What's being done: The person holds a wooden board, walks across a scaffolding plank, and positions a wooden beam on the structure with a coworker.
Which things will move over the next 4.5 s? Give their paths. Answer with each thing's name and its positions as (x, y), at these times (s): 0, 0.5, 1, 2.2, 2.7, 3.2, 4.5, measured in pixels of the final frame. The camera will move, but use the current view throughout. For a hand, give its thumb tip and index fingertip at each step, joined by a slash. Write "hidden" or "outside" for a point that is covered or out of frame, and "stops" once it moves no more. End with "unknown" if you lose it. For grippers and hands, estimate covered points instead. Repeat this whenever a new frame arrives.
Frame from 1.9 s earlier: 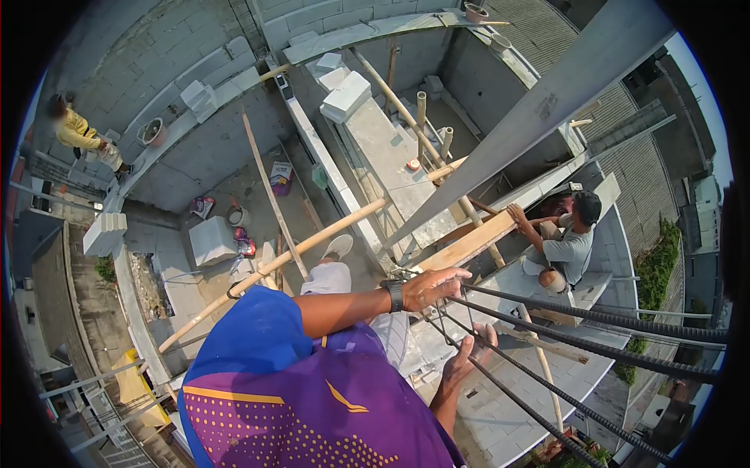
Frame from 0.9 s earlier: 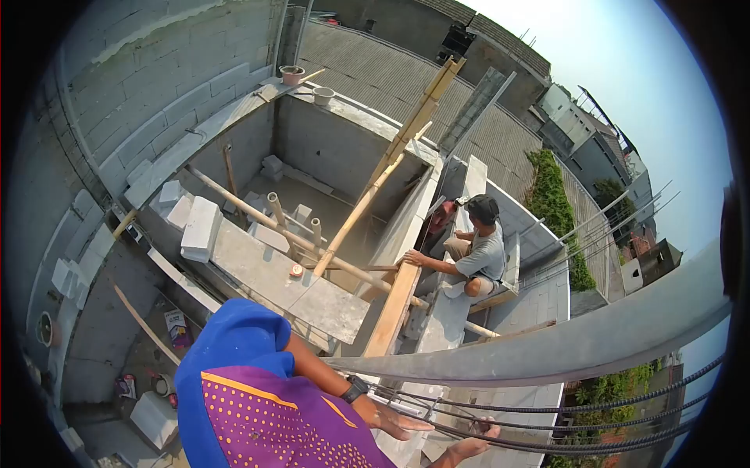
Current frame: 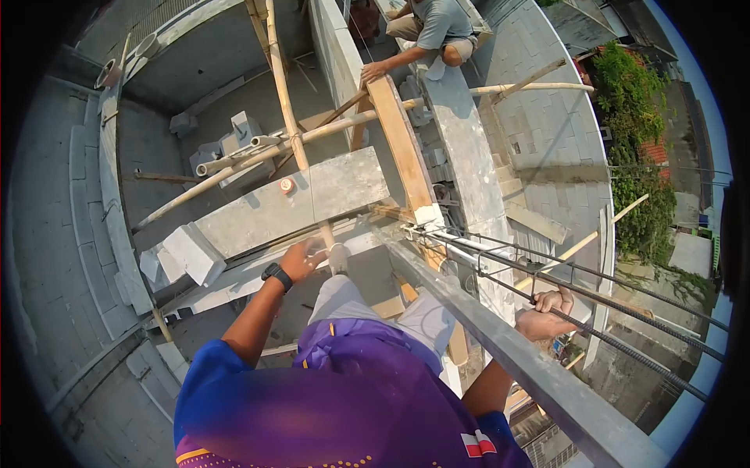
left hand: (328, 255)/(321, 243) (311, 278)/(303, 266) (287, 264)/(280, 256) (266, 167)/(263, 155) (287, 135)/(282, 124) (333, 101)/(335, 92) (332, 117)/(347, 107)
right hand: (582, 326)/(560, 282) (578, 334)/(563, 292) (579, 333)/(566, 291) (574, 338)/(565, 302) (568, 335)/(559, 310) (569, 326)/(561, 305) (542, 303)/(539, 297)

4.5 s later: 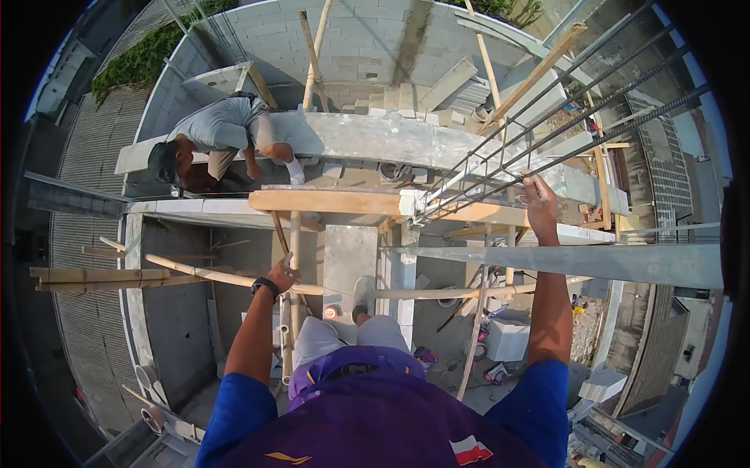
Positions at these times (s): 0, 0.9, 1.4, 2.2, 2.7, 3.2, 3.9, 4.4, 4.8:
left hand: (297, 273)/(291, 254) (306, 293)/(300, 282) (300, 333)/(295, 326) (284, 369)/(277, 362) (300, 420)/(286, 415) (298, 400)/(291, 398) (295, 385)/(288, 384) (294, 383)/(288, 383) (303, 384)/(297, 383)
right hand: (527, 179)/(521, 173) (528, 180)/(523, 175) (528, 180)/(523, 172) (480, 279)/(479, 270) (366, 343)/(367, 340) (348, 311)/(347, 312) (329, 270)/(330, 271) (334, 281)/(337, 283) (333, 277)/(334, 279)

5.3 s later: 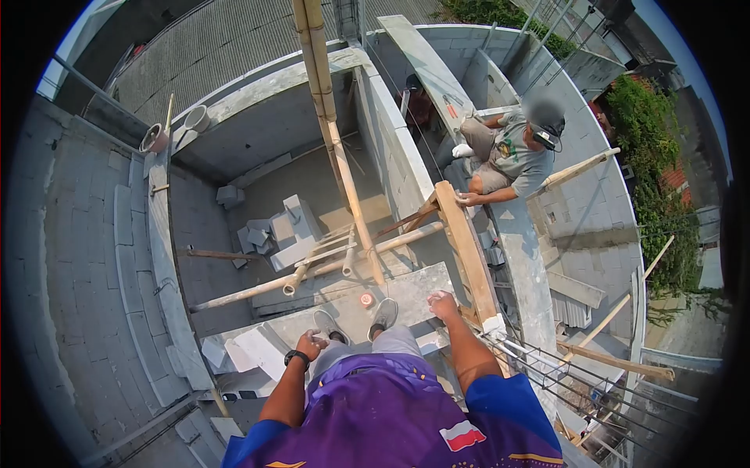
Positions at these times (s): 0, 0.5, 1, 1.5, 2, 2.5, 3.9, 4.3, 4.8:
long wooden formwork board: (487, 310) (487, 310) (487, 310) (487, 310) (487, 310) (487, 310) (487, 310) (465, 281) (461, 285)
left hand: (327, 342)/(318, 331) (292, 344)/(287, 333) (258, 344)/(255, 334) (281, 362)/(275, 355) (311, 324)/(302, 321) (337, 309)/(330, 300) (432, 188)/(429, 184) (451, 175)/(449, 176) (449, 194)/(446, 195)
right hand: (429, 300)/(427, 298) (399, 312)/(403, 311) (394, 267)/(412, 259) (373, 329)/(375, 328) (435, 316)/(432, 316) (439, 350)/(437, 351) (481, 253)/(480, 253) (470, 241)/(475, 245) (467, 242)/(472, 248)

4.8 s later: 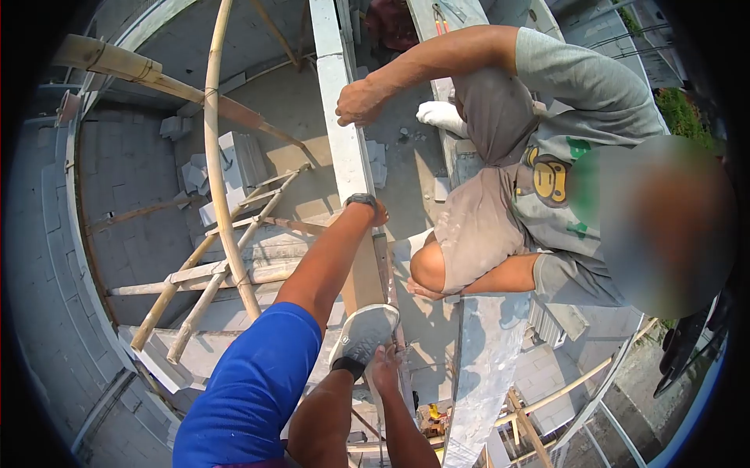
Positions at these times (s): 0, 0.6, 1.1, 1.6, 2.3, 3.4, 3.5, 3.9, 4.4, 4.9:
long wooden formwork board: (377, 357) (381, 350) (381, 351) (382, 351) (383, 364) (397, 425) stops
left hand: (379, 222)/(375, 219) (362, 240)/(356, 228) (363, 241)/(358, 229) (376, 231)/(371, 223) (384, 224)/(390, 205) (182, 444)/(168, 410) (175, 442)/(163, 409) (156, 451)/(145, 422) (138, 454)/(128, 429) (124, 428)/(119, 408)
right hand: (377, 348)/(393, 345) (381, 347)/(394, 349) (382, 347)/(394, 347) (380, 348)/(394, 346) (380, 347)/(394, 344) outside outside outside outside outside

